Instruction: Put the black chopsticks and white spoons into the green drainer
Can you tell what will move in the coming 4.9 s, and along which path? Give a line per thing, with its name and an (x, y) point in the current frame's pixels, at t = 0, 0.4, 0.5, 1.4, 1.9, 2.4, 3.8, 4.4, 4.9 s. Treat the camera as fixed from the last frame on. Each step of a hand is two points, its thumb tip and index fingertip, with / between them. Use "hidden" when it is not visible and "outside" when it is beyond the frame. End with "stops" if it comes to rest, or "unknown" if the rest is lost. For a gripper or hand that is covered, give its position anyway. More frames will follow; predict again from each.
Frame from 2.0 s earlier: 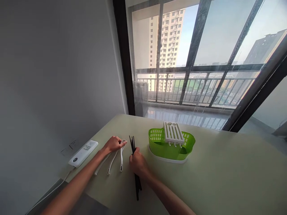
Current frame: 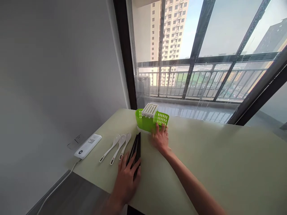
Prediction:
green drainer basket: (152, 120) (142, 118) stops
pair of black chopsticks: (133, 151) (131, 152) (130, 153) (140, 150) (148, 146) (150, 149) (144, 153) stops
left hand: (139, 170)/(143, 158) (135, 169)/(137, 157) (134, 169)/(136, 156) (131, 166)/(132, 157) (131, 164)/(129, 156) (131, 164)/(130, 156) (130, 164)/(130, 157) (130, 164)/(131, 159) (131, 164)/(131, 160)
right hand: (153, 129)/(156, 123) (154, 142)/(153, 130) (163, 147)/(163, 135) (185, 158)/(182, 157) stops

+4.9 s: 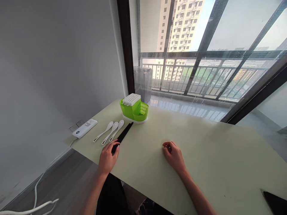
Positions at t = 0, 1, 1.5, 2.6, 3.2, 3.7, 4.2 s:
green drainer basket: (134, 109) (134, 109) (134, 109) (134, 109) (134, 109) (136, 108) (151, 112)
bunch of white spoons: (110, 131) (110, 131) (113, 128) (162, 140) (175, 147) (170, 157) (170, 155)
pair of black chopsticks: (123, 137) (150, 147) (158, 153) stops
pair of black chopsticks: (121, 136) (148, 145) (148, 153) stops
pair of black chopsticks: (122, 136) (149, 146) (151, 154) stops
left hand: (118, 147)/(120, 144) (144, 163)/(148, 153) (116, 131)/(105, 126) (156, 148)/(158, 143) (171, 165)/(173, 158) (144, 108)/(140, 100) (150, 104)/(148, 101)
right hand: (165, 147)/(163, 148) (166, 147)/(164, 147) (168, 145)/(166, 145) (175, 138)/(173, 136) (173, 140)/(173, 136) (178, 139)/(178, 136) (180, 138)/(178, 136)

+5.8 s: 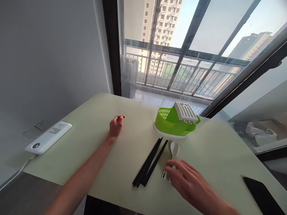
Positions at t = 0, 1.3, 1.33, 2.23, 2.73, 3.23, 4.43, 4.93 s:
pair of black chopsticks: (156, 163) (158, 164) (158, 164) (159, 161) (150, 159) (143, 159) (144, 128) (140, 128)
right hand: (173, 174)/(166, 170) (154, 182)/(160, 188) (154, 183)/(160, 189) (159, 176)/(157, 180) (154, 185)/(143, 181) (146, 183)/(142, 183) (167, 144)/(160, 142) (150, 139)/(143, 127)

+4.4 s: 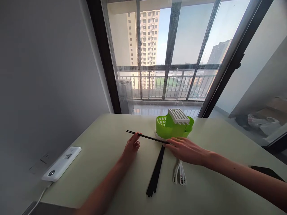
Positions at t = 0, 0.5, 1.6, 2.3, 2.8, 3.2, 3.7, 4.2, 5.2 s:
pair of black chopsticks: (149, 138) (145, 139) (156, 127) (161, 119) (168, 111) (166, 115) (167, 113) stops
pair of black chopsticks: (155, 171) (155, 171) (155, 171) (155, 171) (155, 171) (155, 171) (155, 171) (155, 171) (144, 157)
left hand: (137, 133)/(138, 134) (138, 133)/(140, 135) (150, 141)/(156, 144) (145, 135)/(149, 134) (143, 134)/(146, 138) (143, 134)/(146, 138) (144, 134)/(147, 139) (156, 146)/(154, 148) (150, 150)/(146, 149)
right hand: (173, 148)/(166, 148) (156, 146)/(147, 137) (153, 126)/(154, 130) (169, 97)/(169, 101) (169, 94)/(169, 95) (166, 101)/(166, 102) (166, 109)/(170, 110) (175, 108)/(176, 106) (197, 174)/(195, 173)

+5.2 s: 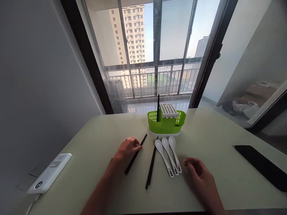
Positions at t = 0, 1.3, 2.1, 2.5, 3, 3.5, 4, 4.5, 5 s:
pair of black chopsticks: (136, 154) (144, 135) (145, 139) (145, 136) (152, 102) (154, 112) (155, 110) stops
left hand: (143, 147)/(139, 146) (143, 136)/(146, 137) (149, 144)/(151, 144) (148, 143)/(149, 140) (140, 136)/(135, 133) (142, 137)/(138, 135) (145, 139)/(143, 140) (146, 140)/(145, 142) (145, 141)/(145, 142)
right hand: (187, 163)/(186, 161) (159, 135)/(158, 131) (141, 128)/(145, 135) (143, 120)/(146, 124) (157, 84)/(159, 90) (154, 100)/(155, 104) (148, 114)/(147, 115) (159, 176)/(151, 175) (153, 181)/(149, 178)

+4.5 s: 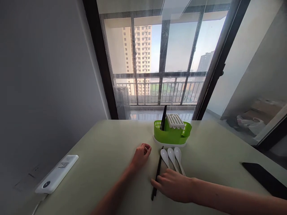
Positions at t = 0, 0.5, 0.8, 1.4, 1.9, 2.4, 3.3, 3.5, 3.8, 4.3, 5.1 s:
pair of black chopsticks: (158, 173) (157, 171) (157, 167) (155, 166) (157, 167) (156, 164) (155, 158) stops
left hand: (152, 148)/(151, 150) (152, 148)/(151, 150) (152, 148)/(151, 149) (153, 150)/(153, 151) (156, 154)/(153, 160) (158, 156)/(151, 162) (154, 148)/(158, 154) (154, 148)/(157, 154) (154, 148)/(158, 154) (154, 149)/(158, 156) (150, 144)/(154, 148)
right hand: (165, 187)/(157, 185) (159, 191)/(155, 189) (159, 191)/(153, 176) (160, 185)/(153, 178) (160, 183)/(155, 179) (158, 183)/(157, 181) (161, 180)/(159, 188) (161, 180)/(157, 184) (162, 180)/(156, 183) (161, 180)/(155, 180) (161, 180)/(156, 184)

